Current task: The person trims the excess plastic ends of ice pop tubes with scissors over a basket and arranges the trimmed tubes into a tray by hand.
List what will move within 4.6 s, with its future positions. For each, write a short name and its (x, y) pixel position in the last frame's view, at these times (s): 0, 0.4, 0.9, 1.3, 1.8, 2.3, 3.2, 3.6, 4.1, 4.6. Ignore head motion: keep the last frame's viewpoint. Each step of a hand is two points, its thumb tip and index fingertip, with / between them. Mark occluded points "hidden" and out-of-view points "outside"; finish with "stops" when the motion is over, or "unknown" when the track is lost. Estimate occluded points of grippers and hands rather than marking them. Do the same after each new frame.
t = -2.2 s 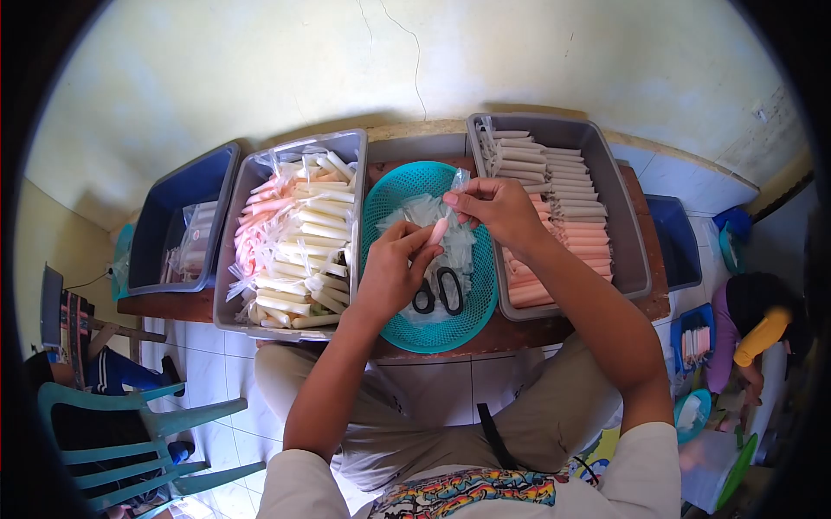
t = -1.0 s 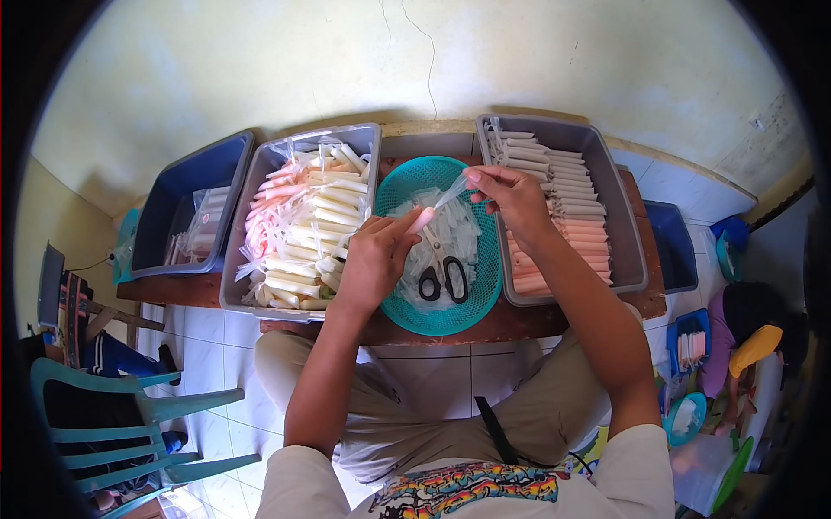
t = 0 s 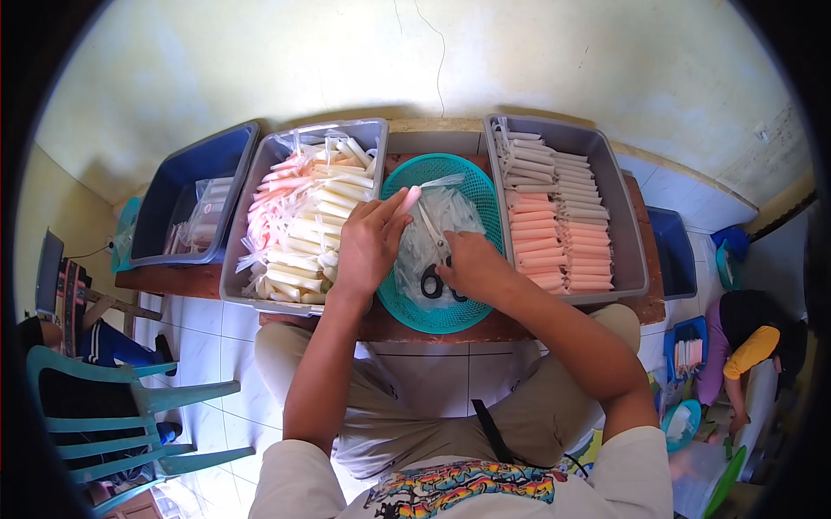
pink ice pop tube: (404, 208) (406, 212) (400, 210) (386, 204) (382, 200) (405, 214) (408, 218) (406, 219) (405, 216) (404, 212)
black-handled scissors: (439, 256) (437, 256) (445, 251) (453, 249) (449, 256) (455, 246) (452, 249) (453, 255) (446, 249) (431, 253)
left hand: (407, 217)/(409, 188) (410, 222)/(417, 193) (402, 222)/(404, 192) (392, 214)/(389, 186) (385, 210)/(380, 186) (402, 225)/(406, 198) (403, 230)/(417, 203) (404, 231)/(415, 206) (402, 228)/(409, 204) (402, 222)/(404, 197)
right hand: (439, 268)/(448, 236) (430, 281)/(448, 243) (443, 274)/(455, 243) (460, 287)/(460, 232) (443, 311)/(443, 236) (447, 295)/(446, 221) (437, 289)/(450, 225) (436, 289)/(450, 232) (427, 287)/(446, 226) (426, 281)/(436, 228)

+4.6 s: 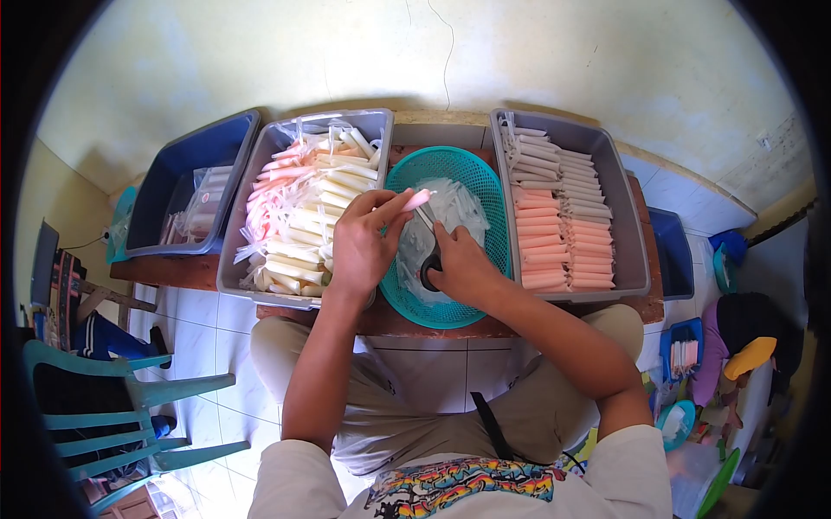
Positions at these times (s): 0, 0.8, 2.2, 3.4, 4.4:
pink ice pop tube: (410, 204) (410, 206) (460, 219) (599, 233) (592, 250)
left hand: (408, 214)/(411, 189) (406, 218)/(409, 193) (459, 221)/(449, 189) (580, 231)/(587, 221) (571, 260)/(585, 249)
right hand: (429, 275)/(441, 222) (432, 277)/(437, 227) (472, 244)/(476, 226) (616, 240)/(613, 230) (609, 247)/(602, 249)

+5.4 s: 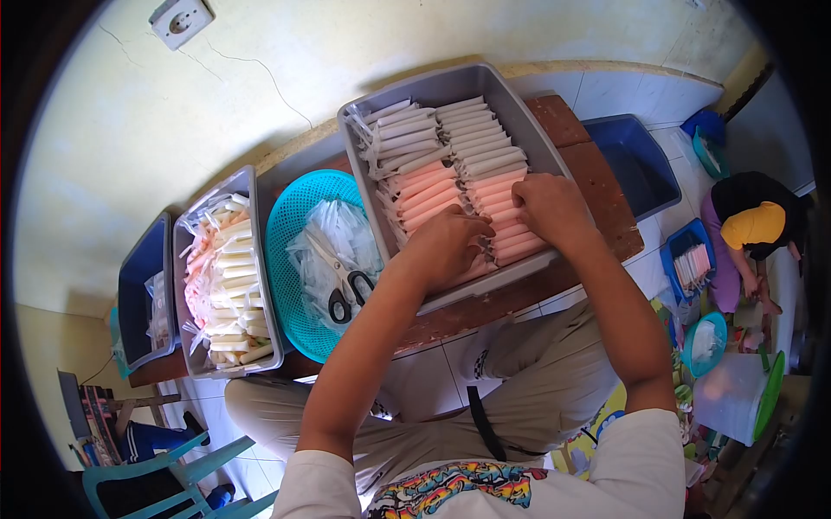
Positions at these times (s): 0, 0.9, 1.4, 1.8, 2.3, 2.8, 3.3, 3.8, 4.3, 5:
pink ice pop tube: hidden hidden hidden hidden (438, 241) (419, 218) (336, 222) (294, 275) (299, 283) (282, 284)
left hand: (477, 252)/(491, 233) (454, 234)/(458, 210) (422, 254)/(428, 242) (423, 251)/(426, 243) (440, 245)/(438, 233) (432, 226)/(424, 205) (348, 228)/(337, 212) (309, 272)/(296, 259) (308, 282)/(296, 270) (289, 291)/(278, 270)
right hand: (528, 200)/(524, 205) (478, 224)/(476, 206) (474, 239)/(469, 223) (474, 238)/(469, 224) (463, 240)/(463, 228) (435, 234)/(437, 218) (361, 231)/(365, 212) (294, 277)/(292, 265) (299, 269)/(302, 260) (301, 246)/(305, 245)

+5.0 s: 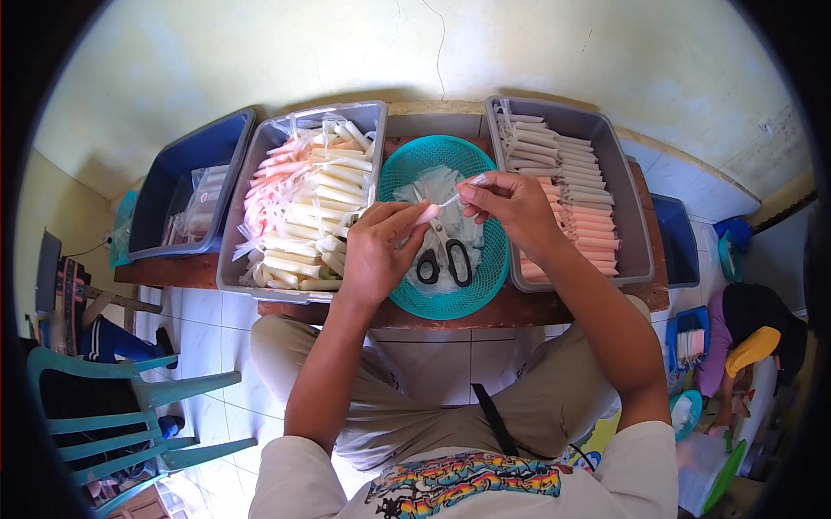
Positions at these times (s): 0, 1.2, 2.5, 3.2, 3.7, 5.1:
black-handled scissors: (439, 244) (439, 244) (438, 236) (472, 229) (452, 241) (449, 247)
pink ice pop tube: (421, 218) (408, 209) (401, 209) (383, 196) (394, 197) (402, 207)
left hand: (424, 228)/(429, 202) (410, 215)/(415, 193) (405, 215)/(410, 193) (388, 202)/(389, 179) (397, 204)/(398, 180) (406, 216)/(409, 195)
right hand: (465, 191)/(458, 193) (469, 182)/(457, 178) (436, 263)/(451, 225) (462, 274)/(469, 198) (440, 292)/(446, 211) (430, 280)/(446, 221)

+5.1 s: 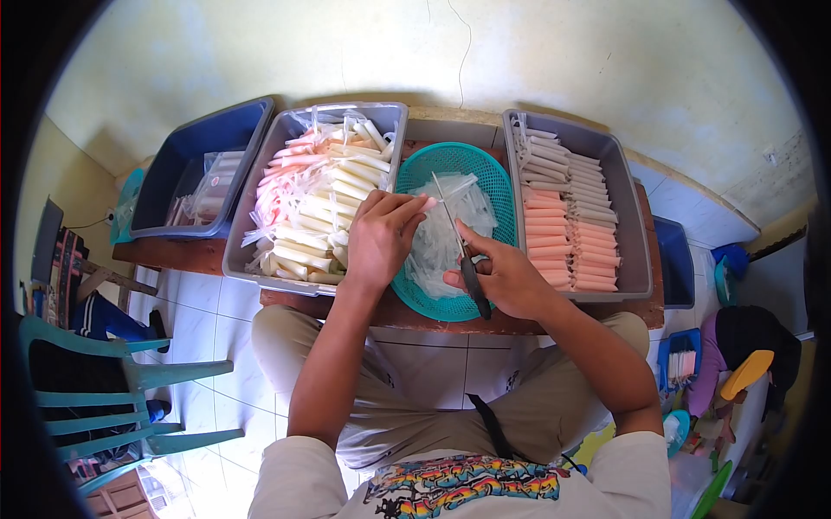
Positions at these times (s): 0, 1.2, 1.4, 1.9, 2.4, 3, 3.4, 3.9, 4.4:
black-handled scissors: (462, 250) (459, 233) (457, 233) (450, 239) (449, 242) (454, 248) stops
pink ice pop tube: (419, 208) (426, 204) (424, 203) (425, 205) (425, 206) (450, 209) (473, 222) (527, 224) (583, 235)
left hand: (423, 218)/(428, 197) (426, 212)/(434, 192) (423, 212)/(431, 191) (425, 213)/(432, 193) (426, 215)/(432, 192) (456, 218)/(448, 180) (480, 221)/(461, 194) (514, 216)/(511, 197) (570, 233)/(568, 217)
right hand: (444, 280)/(459, 225) (431, 264)/(464, 214) (433, 263)/(462, 215) (452, 259)/(459, 221) (449, 263)/(463, 224) (460, 252)/(465, 222) (479, 253)/(486, 245) (538, 242)/(542, 236) (593, 248)/(593, 238)

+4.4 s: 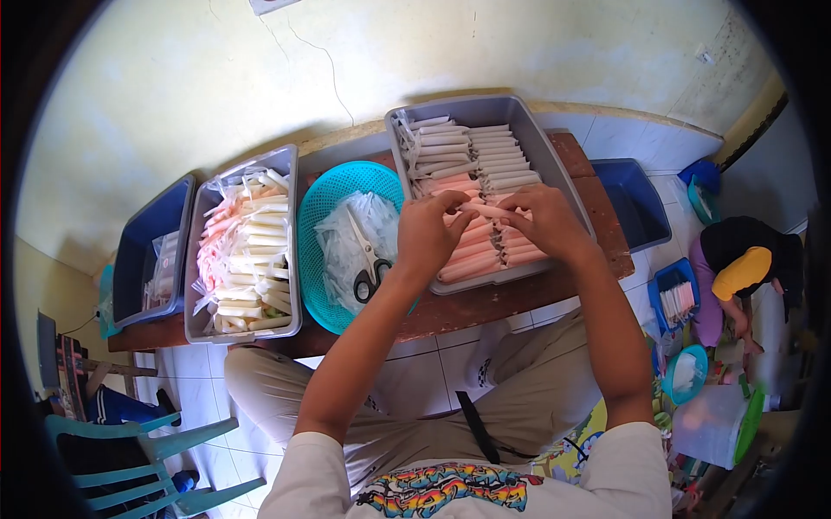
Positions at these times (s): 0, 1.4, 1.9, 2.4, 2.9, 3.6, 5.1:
pink ice pop tube: (487, 210) (522, 231) (522, 233) (522, 234) (522, 234) hidden hidden
left hand: (471, 212)/(464, 197) (498, 244)/(502, 231) (500, 245)/(504, 234) (497, 242)/(506, 234) (498, 242)/(506, 233) (479, 215)/(480, 204) (459, 243)/(453, 231)
right hand: (503, 219)/(501, 209) (547, 218)/(542, 222) (545, 218)/(542, 221) (547, 221)/(544, 222) (547, 220)/(542, 225) (512, 223)/(505, 210) (496, 233)/(496, 221)

